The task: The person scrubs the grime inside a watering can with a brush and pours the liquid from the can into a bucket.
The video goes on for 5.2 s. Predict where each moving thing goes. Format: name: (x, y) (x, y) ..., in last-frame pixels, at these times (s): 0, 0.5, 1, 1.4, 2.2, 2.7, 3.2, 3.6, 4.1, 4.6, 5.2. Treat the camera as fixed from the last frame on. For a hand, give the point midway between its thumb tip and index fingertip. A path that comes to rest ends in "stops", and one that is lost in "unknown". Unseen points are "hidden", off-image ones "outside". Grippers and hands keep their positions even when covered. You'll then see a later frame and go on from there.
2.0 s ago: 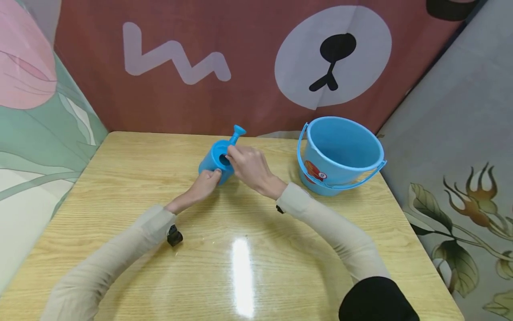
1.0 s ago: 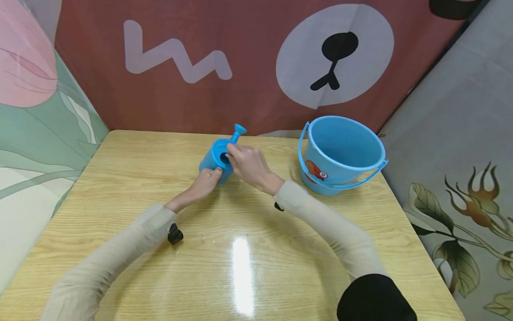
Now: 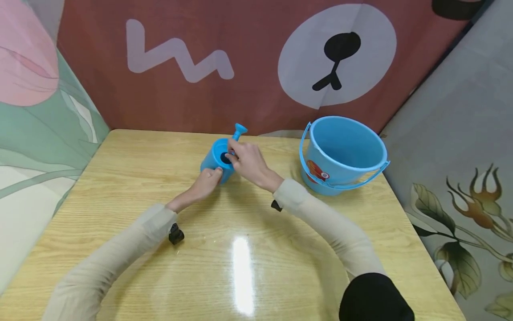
right hand: (230, 155) (232, 158) (233, 156) (232, 154) (232, 152) (235, 142) (236, 141) (233, 143) (229, 148) stops

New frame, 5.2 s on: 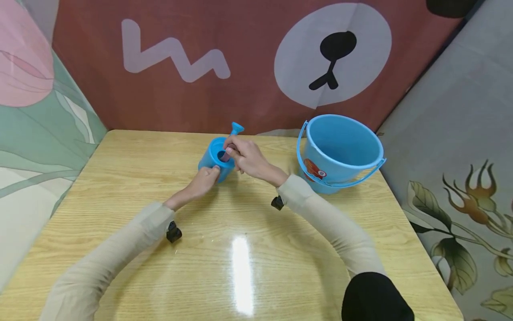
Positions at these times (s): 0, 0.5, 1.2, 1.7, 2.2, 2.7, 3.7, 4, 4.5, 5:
right hand: (228, 148) (227, 150) (230, 151) (232, 154) (232, 148) (232, 154) (234, 158) (233, 156) (232, 159) (229, 160)

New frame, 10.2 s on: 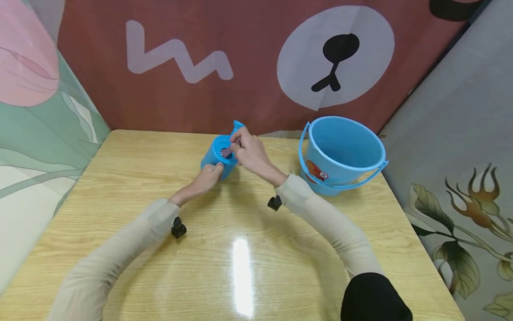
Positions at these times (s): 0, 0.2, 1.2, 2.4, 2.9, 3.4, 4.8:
right hand: (233, 142) (233, 145) (236, 149) (240, 148) (241, 149) stops

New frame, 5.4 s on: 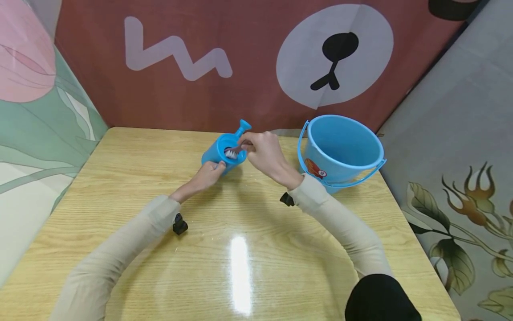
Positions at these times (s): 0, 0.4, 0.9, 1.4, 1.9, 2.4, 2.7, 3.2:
pink scrubbing brush: (236, 151) (236, 150) (237, 148) (236, 149) (237, 147) (241, 146) (241, 145) (242, 140)
right hand: (244, 143) (245, 142) (245, 139) (244, 140) (246, 138) (251, 134) (252, 134) (256, 125)

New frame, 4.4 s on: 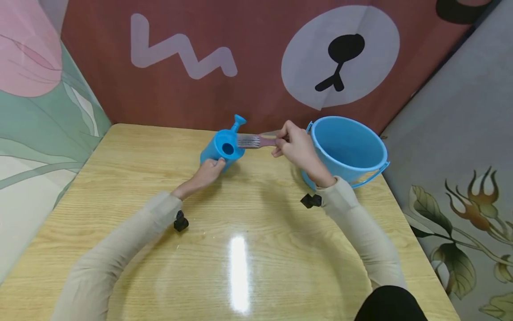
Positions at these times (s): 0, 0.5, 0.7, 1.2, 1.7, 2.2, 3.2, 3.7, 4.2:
pink scrubbing brush: (260, 142) (257, 139) (258, 138) (263, 139) (269, 135) (272, 141) (278, 160) (280, 168) (279, 172)
right hand: (279, 138) (279, 141) (278, 146) (279, 149) (274, 147) (276, 154) (280, 172) (280, 181) (280, 185)

